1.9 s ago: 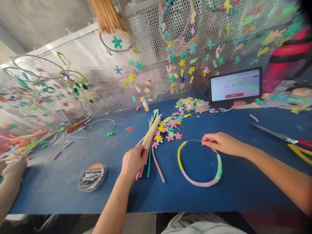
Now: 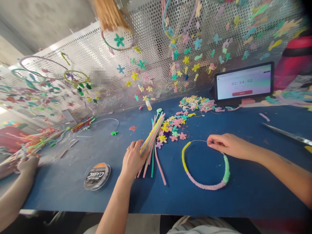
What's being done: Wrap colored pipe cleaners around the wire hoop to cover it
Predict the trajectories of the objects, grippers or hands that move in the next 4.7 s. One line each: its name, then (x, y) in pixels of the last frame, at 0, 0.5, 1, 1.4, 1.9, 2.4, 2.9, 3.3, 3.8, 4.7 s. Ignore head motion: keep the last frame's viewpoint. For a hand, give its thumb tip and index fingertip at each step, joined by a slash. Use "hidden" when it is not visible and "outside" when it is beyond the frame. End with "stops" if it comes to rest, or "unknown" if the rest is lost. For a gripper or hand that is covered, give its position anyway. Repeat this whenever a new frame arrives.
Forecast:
left hand: (147, 149)/(144, 142) (140, 148)/(141, 142) (151, 152)/(148, 142) (141, 150)/(144, 142) (149, 152)/(152, 149) (146, 151)/(149, 150) (144, 153)/(146, 153) (147, 150)/(147, 151) (149, 149)/(148, 150) (155, 154)/(150, 142)

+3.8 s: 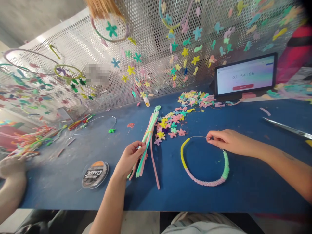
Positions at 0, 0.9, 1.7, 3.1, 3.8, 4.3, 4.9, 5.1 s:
bundle of pastel pipe cleaners: (146, 142) (148, 142) (148, 141) (173, 142) (178, 145) (176, 152) (176, 144) (173, 141)
teal pipe cleaner: (150, 152) (150, 152) (151, 152) hidden hidden (188, 135) (204, 153) (214, 149)
left hand: (147, 147)/(146, 148) (152, 152)/(147, 139) (145, 142)/(145, 133) (174, 136)/(175, 135) (178, 144)/(184, 140) (177, 141)/(188, 147) (182, 147)/(182, 142) (178, 144)/(177, 137)
right hand: (210, 142)/(210, 144) (209, 143)/(210, 145) (210, 144)/(211, 145) (208, 137)/(207, 139) (193, 137)/(186, 138) (184, 141)/(183, 142) (192, 133)/(192, 137) (193, 135)/(193, 138)

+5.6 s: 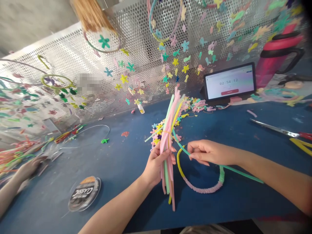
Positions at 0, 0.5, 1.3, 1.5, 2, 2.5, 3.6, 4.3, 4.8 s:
wire hoop partly wrapped in yellow, pink and green: (200, 168) (200, 168) (200, 168) (200, 168) (202, 168) (201, 171) (202, 166) (206, 168) (209, 174)
bundle of pastel pipe cleaners: (167, 147) (152, 141) (152, 131) (142, 145) stops
teal pipe cleaner: (214, 163) (212, 182) (212, 141) (210, 152) (194, 169) (200, 179) (203, 172) (204, 173) (201, 177)
left hand: (171, 149)/(173, 149) (159, 141)/(158, 140) (163, 141)/(162, 139) (183, 135)/(183, 130) (193, 136)/(194, 142) (201, 153)/(200, 151) (207, 157)/(207, 154) (190, 142)/(193, 147) (192, 147)/(195, 153)
right hand: (191, 156)/(196, 159) (210, 183)/(215, 186) (203, 130)/(204, 136) (200, 137)/(201, 144) (201, 143)/(204, 146) (203, 143)/(204, 144) (198, 138)/(199, 145) (197, 139)/(197, 142) (196, 140)/(193, 145)

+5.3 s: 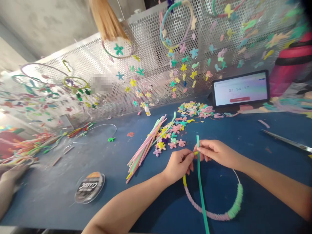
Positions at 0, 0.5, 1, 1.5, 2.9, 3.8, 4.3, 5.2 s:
wire hoop partly wrapped in yellow, pink and green: (213, 185) (210, 184) (211, 185) (213, 183) (213, 187) (211, 191) stops
bundle of pastel pipe cleaners: (146, 147) (146, 147) (146, 147) (146, 147) (140, 149) (137, 150) stops
teal pipe cleaner: (200, 185) (197, 184) (198, 185) (203, 183) (147, 162) (142, 153) (145, 151) (144, 151)
left hand: (193, 154)/(196, 160) (191, 153)/(194, 160) (192, 153)/(195, 161) (195, 168)/(201, 162) (131, 170)/(140, 161) (127, 182)/(131, 177) (133, 186)/(137, 183) (130, 181)/(135, 176)
right hand: (197, 150)/(197, 154) (195, 151)/(194, 153) (195, 151)/(195, 155) (197, 146)/(196, 151) (193, 147)/(195, 155) (193, 149)/(194, 157) (192, 153)/(194, 158) (192, 154)/(194, 158)

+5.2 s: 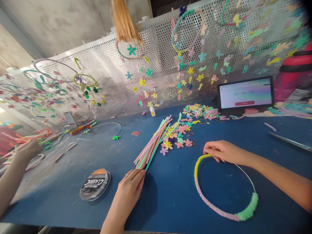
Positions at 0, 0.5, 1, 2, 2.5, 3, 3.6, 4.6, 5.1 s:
teal pipe cleaner: (156, 146) (156, 148) (162, 148) (117, 135) (138, 135) (130, 129) (100, 149) (126, 144) (151, 147)
left hand: (143, 176)/(148, 171) (142, 178)/(140, 183) (134, 172)/(132, 174) (136, 176)/(135, 178) (130, 175)/(129, 179) (117, 173)/(116, 178) (120, 174)/(120, 179) (121, 178)/(121, 183) (139, 176)/(137, 183)

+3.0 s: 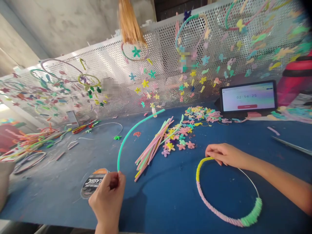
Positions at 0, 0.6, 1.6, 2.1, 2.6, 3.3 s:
teal pipe cleaner: (133, 129) (104, 148) (129, 144) (154, 148) (163, 148) (163, 148)
left hand: (119, 173)/(118, 178) (123, 174)/(123, 179) (124, 177)/(124, 183) (142, 176)/(139, 184) (145, 180)/(147, 170) (148, 181)/(150, 178)

